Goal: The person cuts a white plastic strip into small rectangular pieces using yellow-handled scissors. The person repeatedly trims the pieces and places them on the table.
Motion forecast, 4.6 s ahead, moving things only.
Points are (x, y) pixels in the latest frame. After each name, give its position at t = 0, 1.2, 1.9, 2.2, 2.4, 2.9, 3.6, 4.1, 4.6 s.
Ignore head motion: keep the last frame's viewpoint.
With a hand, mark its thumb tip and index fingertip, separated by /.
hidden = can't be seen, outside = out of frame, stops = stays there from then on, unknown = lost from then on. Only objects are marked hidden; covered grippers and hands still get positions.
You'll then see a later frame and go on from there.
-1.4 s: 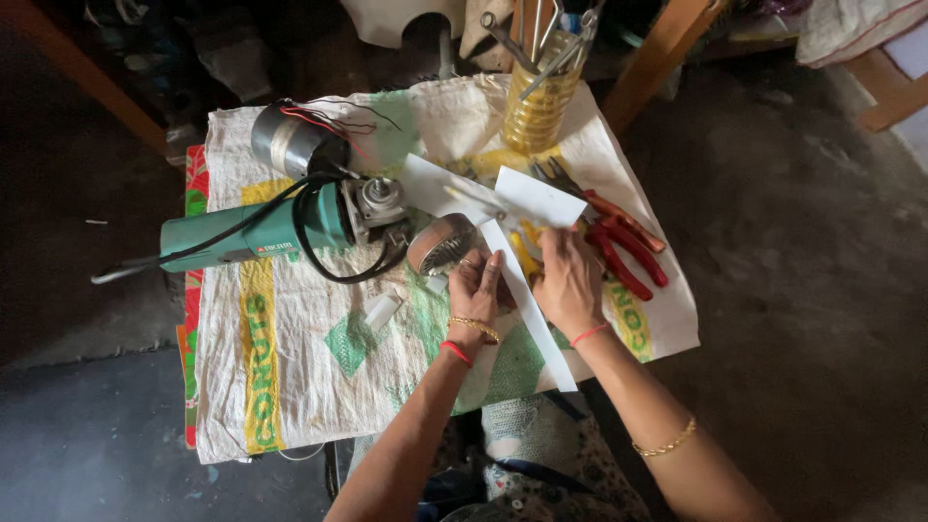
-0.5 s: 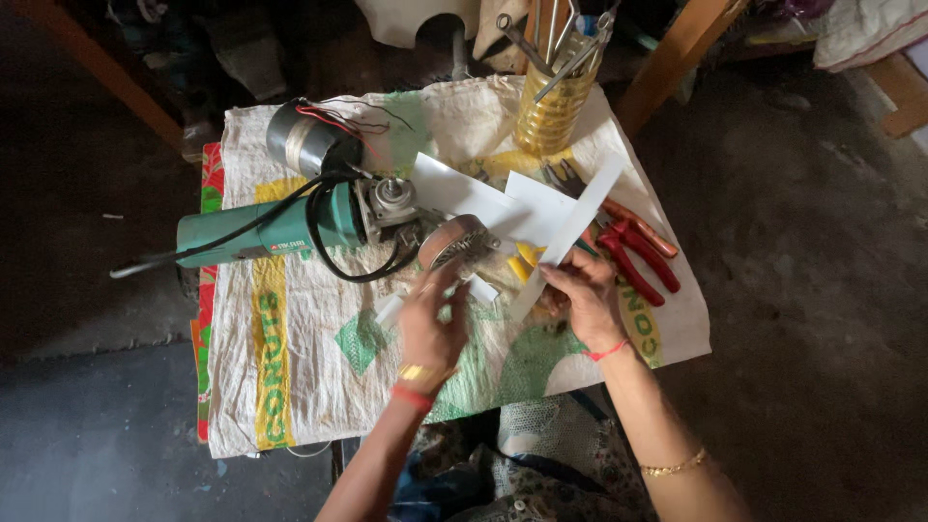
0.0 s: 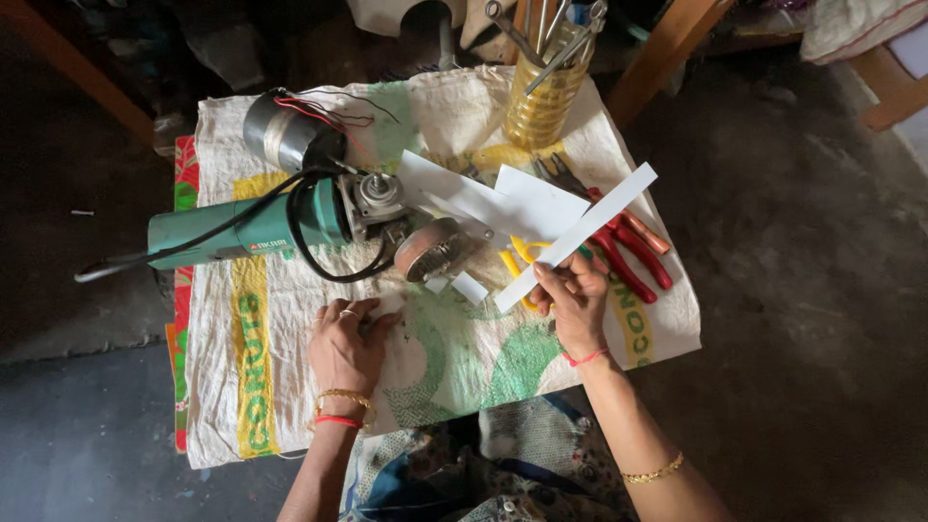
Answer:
yellow-handled scissors: (506, 248) (512, 266) (583, 318) (572, 318) (569, 319) (566, 326) (563, 326) (552, 329) (546, 326)
long white plastic strip: (576, 236) (466, 373) (470, 348) (471, 365) stops
left hand: (391, 315)/(375, 302) (504, 298)/(509, 312) (501, 272)/(506, 282) (508, 281)/(505, 296) (508, 285)/(504, 297) (508, 286)/(508, 293) (508, 287)/(495, 287) (513, 292)/(510, 301) (510, 295)/(506, 306)
right hand: (540, 268)/(539, 267) (529, 307)/(530, 264) (594, 378)/(589, 317) (582, 384)/(585, 314) (583, 381)/(580, 317) (585, 371)/(587, 337) (573, 381)/(571, 325) (568, 370)/(563, 333) (550, 386)/(560, 334)

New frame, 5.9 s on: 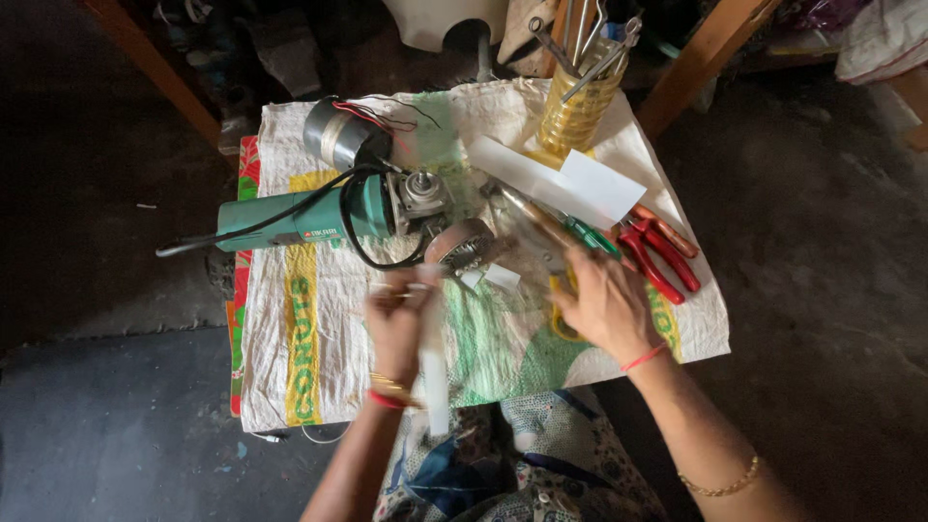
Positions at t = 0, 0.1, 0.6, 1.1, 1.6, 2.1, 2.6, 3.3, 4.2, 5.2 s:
long white plastic strip: (434, 352) (401, 333) (462, 379) (566, 304) (591, 257) (594, 256) (591, 255) (600, 238) (599, 237) (595, 231)
short white plastic rectangle: (416, 298) (416, 298) (432, 304) (672, 233) (524, 273) stops
left hand: (430, 276)/(425, 272) (369, 266)/(370, 266) (376, 316)/(378, 303) (484, 298)/(486, 292) (506, 280)/(510, 277) (511, 284)/(514, 276) (517, 279)/(514, 271) (512, 283)/(510, 272) (517, 282)/(518, 280) (522, 287)/(522, 278)
right hand: (560, 292)/(577, 267) (494, 300)/(503, 286) (430, 321)/(447, 308) (674, 242)/(683, 236) (533, 271)/(533, 267) (532, 269)/(530, 266) (535, 272)/(538, 270) (530, 281)/(530, 268) (537, 279)/(535, 272) (536, 278)/(535, 274)

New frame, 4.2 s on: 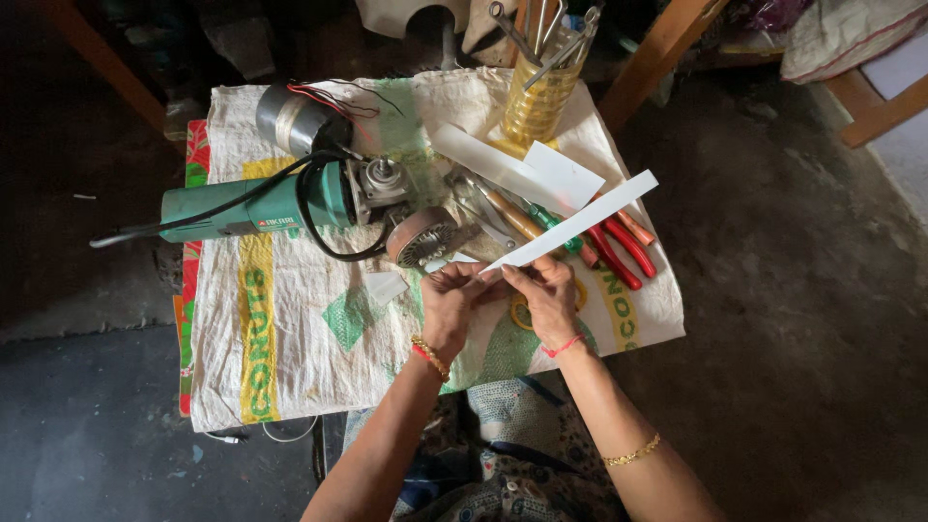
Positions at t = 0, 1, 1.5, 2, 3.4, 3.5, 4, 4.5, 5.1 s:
yellow-handled scissors: (536, 273) (536, 273) (536, 273) (536, 273) (538, 309) stops
long white plastic strip: (568, 228) (563, 221) (569, 221) (566, 218) (561, 223) (550, 233) (553, 231) (556, 229) (582, 228)
right hand: (508, 269)/(505, 263) (507, 269)/(505, 265) (507, 270)/(504, 267) (516, 285)/(529, 265) (565, 336)/(546, 336) (570, 337)/(546, 332) (568, 338)/(540, 336) (571, 336)/(540, 334) (570, 344)/(548, 343)

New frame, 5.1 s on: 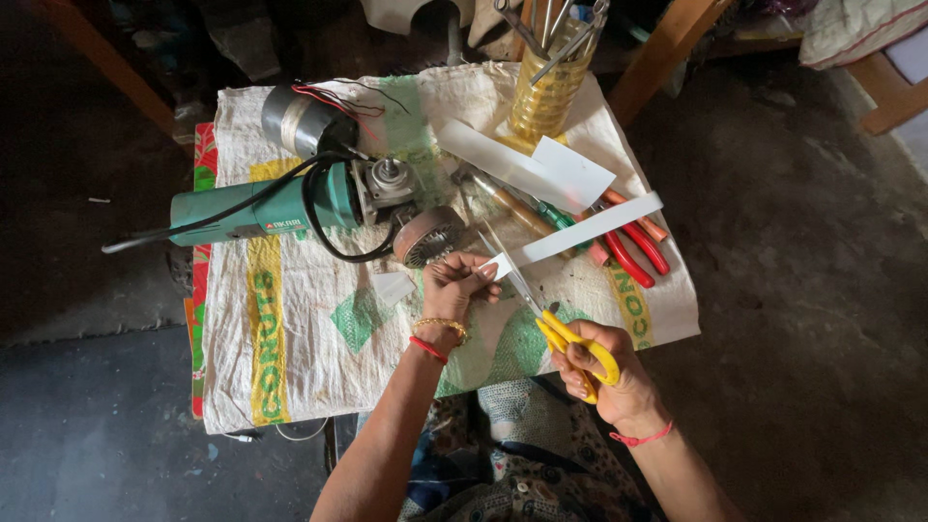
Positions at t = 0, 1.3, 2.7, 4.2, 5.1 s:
yellow-handled scissors: (544, 316) (518, 284) (501, 288) (544, 327) (540, 324)
short white plastic rectangle: (494, 268) (494, 269) (478, 287) hidden hidden
small white plastic piece: hidden (498, 267) (432, 299) (486, 276) (490, 273)
left hand: (492, 267)/(490, 265) (489, 280)/(488, 267) (419, 309)/(419, 294) (490, 276)/(489, 266) (491, 268)/(487, 265)
right hand: (577, 349)/(556, 347) (528, 305)/(528, 277) (498, 268)/(494, 263) (537, 401)/(547, 328) (551, 377)/(545, 331)

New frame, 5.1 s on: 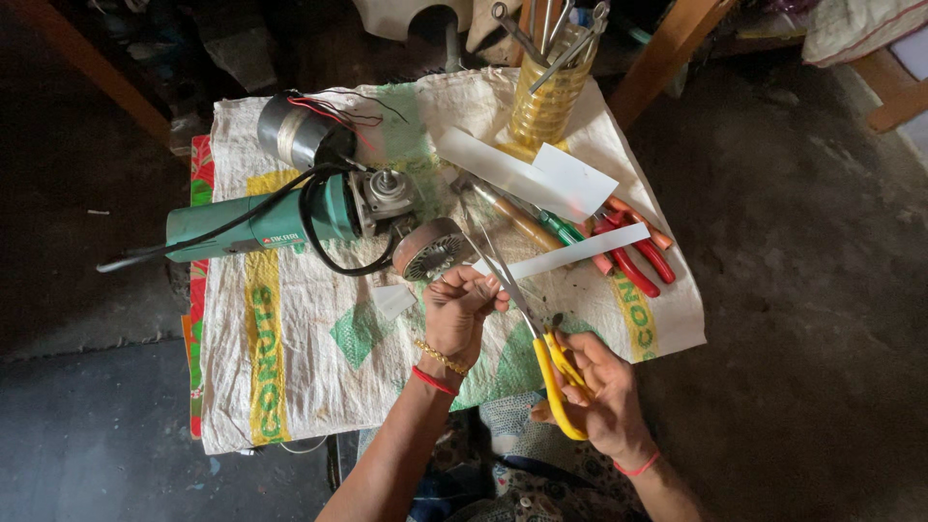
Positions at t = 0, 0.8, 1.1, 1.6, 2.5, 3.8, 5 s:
yellow-handled scissors: (542, 338) (546, 340) (548, 341) (544, 342) (559, 335) (573, 355) (550, 344)
left hand: (491, 281)/(488, 278) (504, 286)/(498, 276) (504, 288)/(496, 280) (494, 283)/(487, 276) (496, 282)/(492, 287) (510, 286)/(505, 289) (502, 285)/(505, 285)
right hand: (554, 394)/(547, 346) (529, 419)/(544, 344) (539, 409)/(549, 343) (562, 388)/(552, 346) (554, 413)/(559, 340) (566, 444)/(580, 353) (566, 386)/(556, 354)

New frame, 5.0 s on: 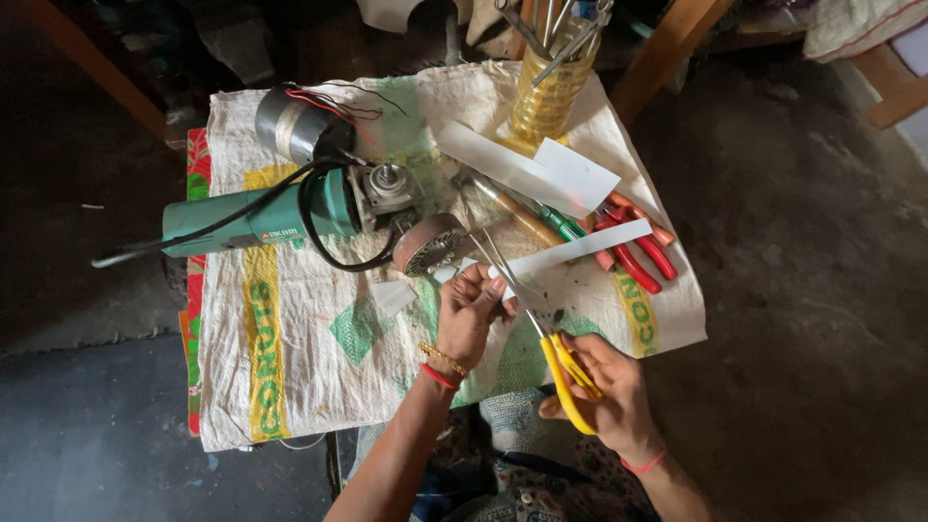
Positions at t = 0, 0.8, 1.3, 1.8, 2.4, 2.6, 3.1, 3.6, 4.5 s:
yellow-handled scissors: (548, 339) (535, 331) (538, 331) (537, 318) (568, 308) (563, 311) (566, 314) (568, 328) (561, 333)
small white plastic piece: (494, 273) (493, 274) (496, 278) (503, 282) (504, 281) (504, 284) (509, 287) (507, 292) (510, 298)
left hand: (500, 281)/(503, 281) (499, 282)/(497, 285) (502, 285)/(502, 287) (507, 294)/(508, 290) (506, 293)/(507, 281) (510, 295)/(508, 284) (511, 296)/(507, 296) (501, 298)/(487, 293) (509, 296)/(509, 297)
right hand: (563, 381)/(554, 349) (543, 378)/(542, 350) (544, 377)/(544, 348) (536, 376)/(544, 336) (557, 372)/(573, 322) (566, 365)/(570, 324) (569, 381)/(576, 322) (571, 402)/(580, 321) (588, 367)/(567, 343)

